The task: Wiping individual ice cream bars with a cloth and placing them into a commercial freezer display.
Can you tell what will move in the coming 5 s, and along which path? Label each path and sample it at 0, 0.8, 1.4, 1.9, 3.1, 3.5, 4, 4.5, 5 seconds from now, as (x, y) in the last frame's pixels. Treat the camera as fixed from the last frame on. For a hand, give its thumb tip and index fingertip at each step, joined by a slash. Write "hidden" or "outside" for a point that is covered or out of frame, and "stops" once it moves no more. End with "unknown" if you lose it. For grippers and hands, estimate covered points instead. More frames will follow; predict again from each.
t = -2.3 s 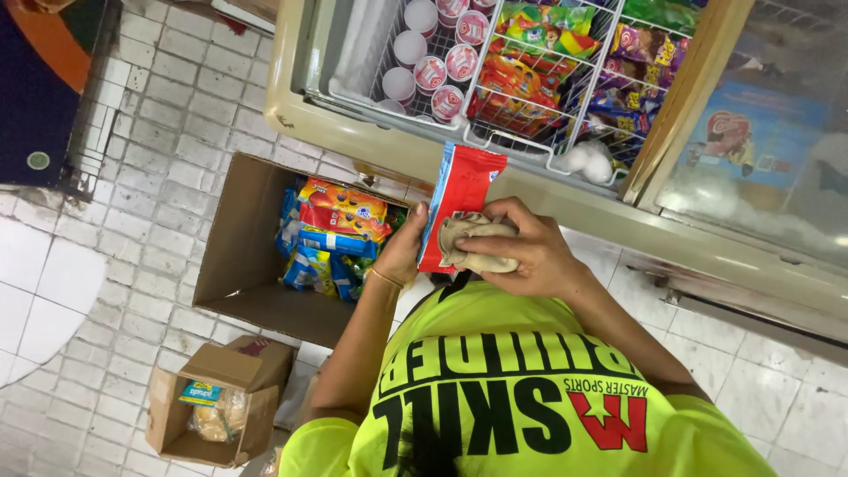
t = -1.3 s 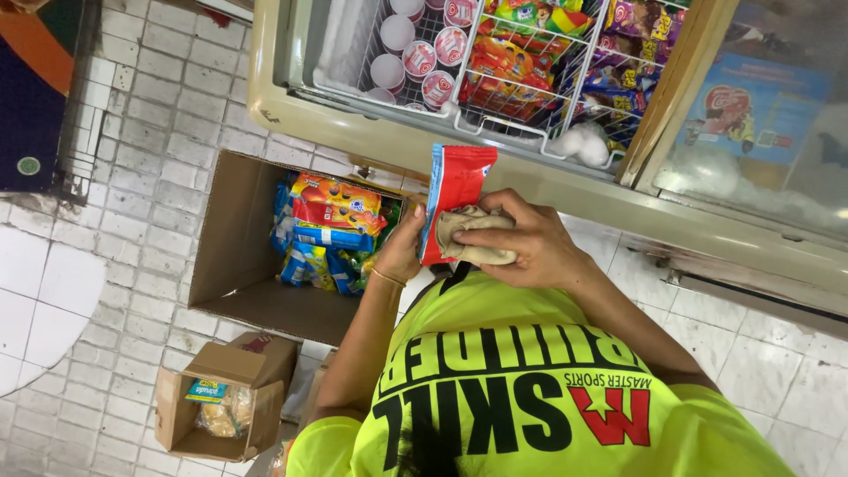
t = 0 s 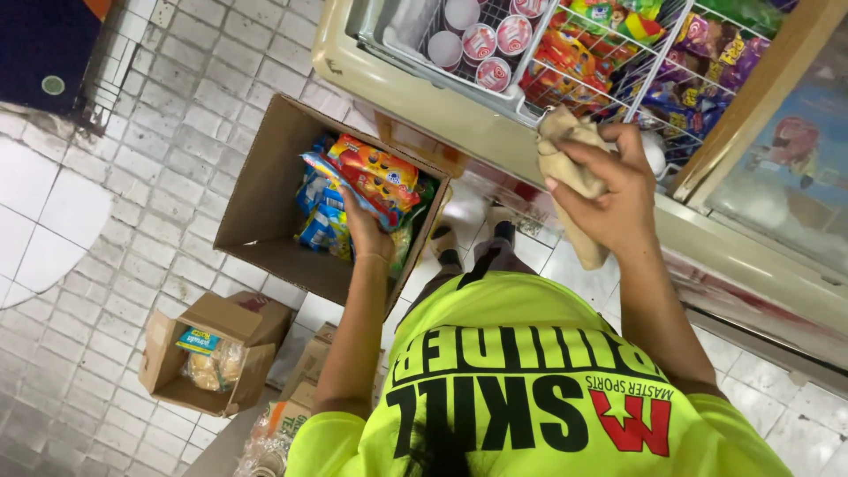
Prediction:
beige cloth: (572, 179) (730, 187) (758, 193) (633, 98) (598, 166) (562, 127) (564, 90) (511, 161) (492, 214)
orange and red wrapped ice cream bar: (351, 186) (374, 168) stops
orange and red wrapped ice cream bar: hidden (560, 76) (569, 91) (612, 80) (513, 62) (521, 114) (486, 136) (476, 114) (411, 131)
left hand: (340, 187)/(368, 190) (562, 75)/(562, 70) (561, 103)/(562, 83) (587, 89)/(597, 78) (484, 78)/(500, 52) (501, 84)/(520, 61) (466, 124)/(503, 114) (456, 91)/(511, 71) (376, 114)/(409, 86)
right hand: (549, 182)/(562, 141) (737, 169)/(753, 143) (789, 172)/(805, 153) (614, 116)/(631, 72) (594, 203)/(583, 163) (558, 165)/(552, 119) (546, 114)/(552, 65) (517, 199)/(495, 160) (509, 243)/(482, 215)

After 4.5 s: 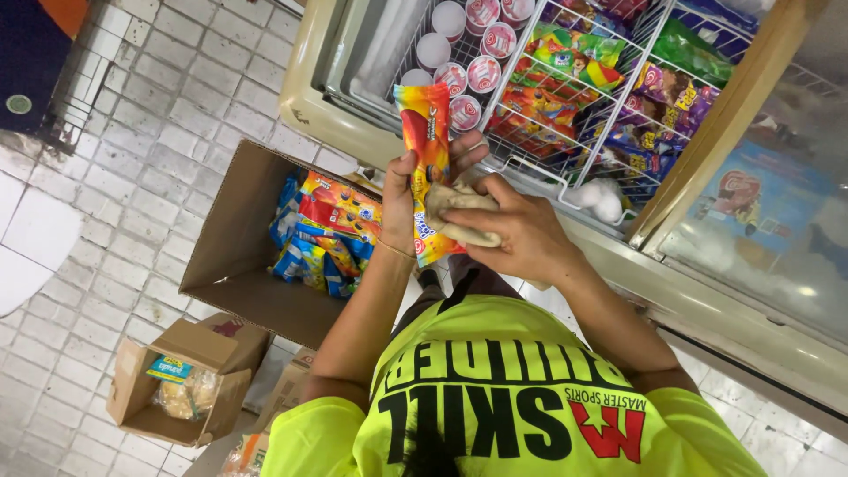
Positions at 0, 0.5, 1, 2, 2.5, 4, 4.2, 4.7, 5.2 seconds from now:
beige cloth: (461, 216) (447, 260) (400, 226) (496, 205) (622, 204) (604, 185) (581, 196) (470, 206) (514, 223)
orange and red wrapped ice cream bar: (428, 172) (372, 180) (388, 209) (357, 197) (337, 216) stops
orange and red wrapped ice cream bar: hidden hidden hidden hidden (548, 107) (533, 66) (507, 91) (442, 105) (413, 120)
left hand: (409, 151)/(464, 131) (339, 162)/(372, 136) (335, 195)/(392, 181) (366, 186)/(330, 192) (489, 114)/(491, 104) (509, 79)/(539, 83) (464, 94)/(513, 110) (408, 136)/(458, 132) (374, 136)/(439, 129)
right hand: (467, 251)/(446, 215) (463, 289)/(438, 261) (410, 252)/(385, 228) (481, 200)/(483, 172) (642, 172)/(649, 149) (648, 143)/(615, 136) (616, 160)/(583, 142) (454, 239)/(459, 197) (489, 226)/(499, 192)

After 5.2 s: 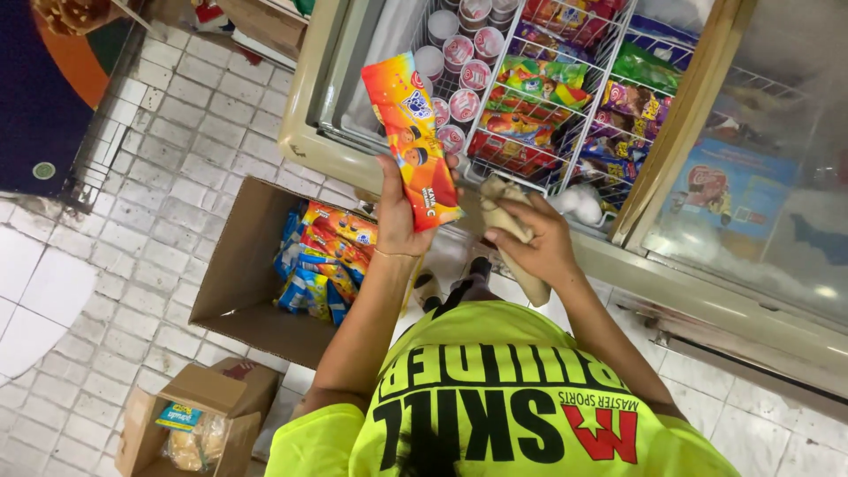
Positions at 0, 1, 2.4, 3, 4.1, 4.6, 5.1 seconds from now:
beige cloth: (510, 232) (524, 213) (550, 138) (545, 120) (523, 163) (548, 103) (573, 88)
orange and red wrapped ice cream bar: (412, 142) (479, 131) (534, 99) (516, 120) (496, 122) (508, 145) (507, 139)
left hand: (378, 158)/(436, 150) (461, 164)/(474, 141) (494, 103)/(524, 102) (489, 118)/(517, 123) (471, 118)/(507, 120) (493, 141)/(511, 145) (483, 142)/(505, 152)
right hand: (487, 236)/(495, 204) (513, 197)/(530, 161) (535, 160)/(544, 126) (531, 141)/(541, 109) (531, 195)/(513, 162) (545, 135)/(540, 101) (561, 119)/(565, 83)

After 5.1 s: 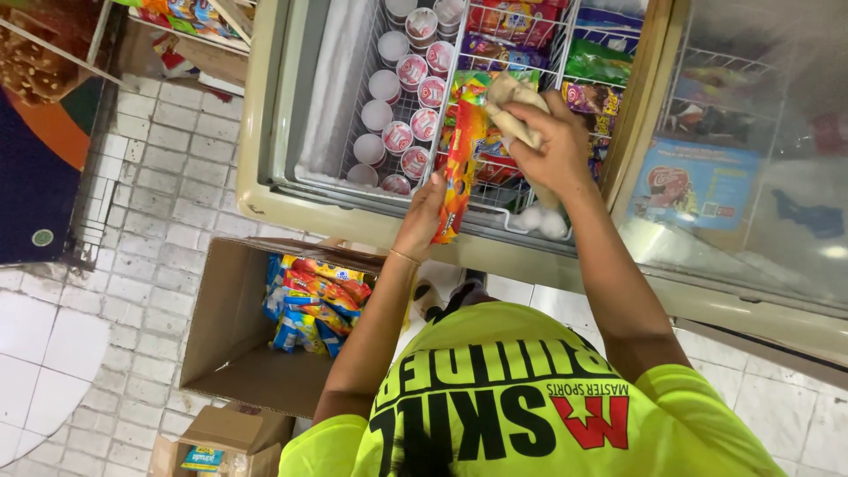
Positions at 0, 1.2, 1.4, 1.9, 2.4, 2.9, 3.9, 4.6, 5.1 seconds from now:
beige cloth: (514, 113) (448, 222) (463, 201) (466, 193) (470, 178) (426, 247) (456, 153) (438, 168) (433, 181)
orange and red wrapped ice cream bar: (461, 167) (432, 146) (424, 152) (436, 166) (418, 181) (378, 186) (390, 224) (388, 222) (399, 201)
left hand: (436, 175)/(463, 178) (394, 150)/(441, 146) (404, 150)/(442, 143) (429, 175)/(433, 154) (405, 173)/(412, 144) (350, 180)/(401, 155) (376, 211)/(426, 177) (388, 221)/(421, 176) (382, 202)/(419, 188)
right hand: (508, 143)/(504, 109) (465, 249)/(435, 222) (477, 236)/(451, 206) (480, 221)/(455, 191) (472, 201)/(462, 165) (445, 275)/(410, 251) (452, 182)/(442, 146) (442, 194)/(422, 163) (438, 200)/(425, 160)

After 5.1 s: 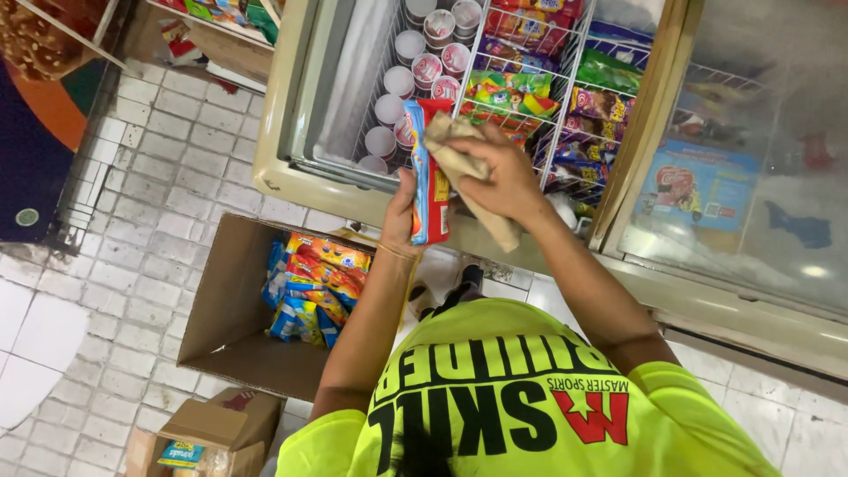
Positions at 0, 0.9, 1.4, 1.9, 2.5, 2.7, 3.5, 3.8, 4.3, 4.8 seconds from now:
beige cloth: (460, 159) (439, 242) (422, 240) (449, 262) (535, 229) (578, 214) (589, 214) (584, 212) (577, 198) (525, 184)
orange and red wrapped ice cream bar: (429, 172) (387, 173) (361, 196) (306, 251) (324, 248) stops
orange and red wrapped ice cream bar: hidden hidden hidden hidden (504, 136) (504, 136) (504, 136) (508, 136) (534, 84) (491, 167)
left hand: (400, 184)/(437, 174) (366, 169)/(407, 137) (341, 188)/(375, 156) (300, 244)/(302, 242) (328, 234)/(306, 227) (375, 169)/(366, 158) (463, 164)/(461, 161) (475, 169)/(472, 155) (508, 145)/(495, 127) (479, 225)/(476, 179)
right hand: (462, 179)/(454, 138) (455, 271)/(425, 242) (432, 269)/(410, 240) (448, 273)/(430, 244) (524, 230)/(525, 202) (577, 196)/(581, 175) (591, 189)/(589, 176) (587, 187)/(587, 175) (586, 173)/(593, 158) (514, 163)/(526, 141)

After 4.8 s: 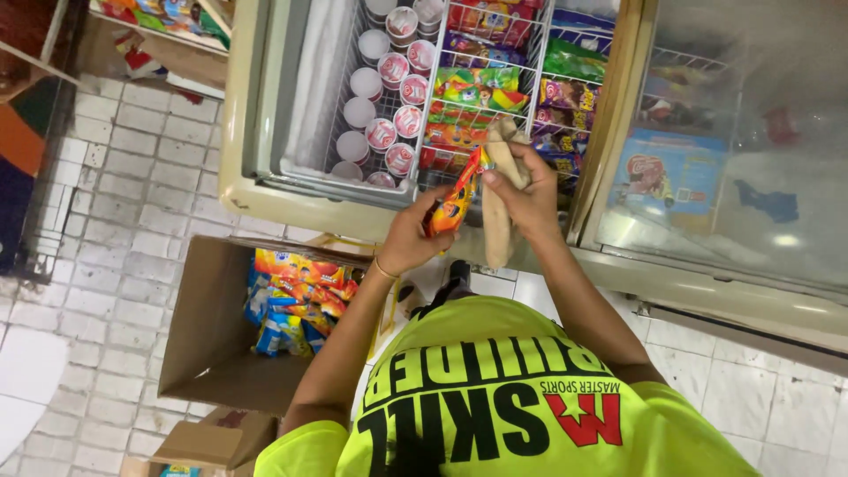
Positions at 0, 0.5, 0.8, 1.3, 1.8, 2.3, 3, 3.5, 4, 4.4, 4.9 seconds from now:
beige cloth: (500, 192) (478, 219) (481, 213) (439, 242) (476, 133) (514, 143) (503, 149) (504, 150) (497, 115) (504, 94) (476, 162)
orange and red wrapped ice cream bar: (457, 196) (412, 270) (409, 297) (398, 281) (430, 128) (464, 87) (468, 89) (453, 102) (484, 129) (474, 114) (414, 92)
left hand: (457, 236)/(450, 189) (426, 257)/(424, 221) (414, 288)/(432, 240) (365, 227)/(423, 211) (416, 81)/(443, 72) (434, 79)/(470, 81) (438, 102)/(452, 97) (404, 106)/(444, 106) (437, 111)/(481, 127) (439, 108)/(469, 123) (367, 93)/(414, 97)
right hand: (487, 171)/(498, 147) (463, 198)/(461, 179) (466, 204)/(465, 182) (427, 264)/(428, 231) (458, 156)/(463, 121) (484, 149)/(515, 106) (483, 165)/(499, 115) (498, 164)/(493, 124) (490, 137)/(486, 102) (499, 115)/(496, 81) (478, 187)/(469, 161)

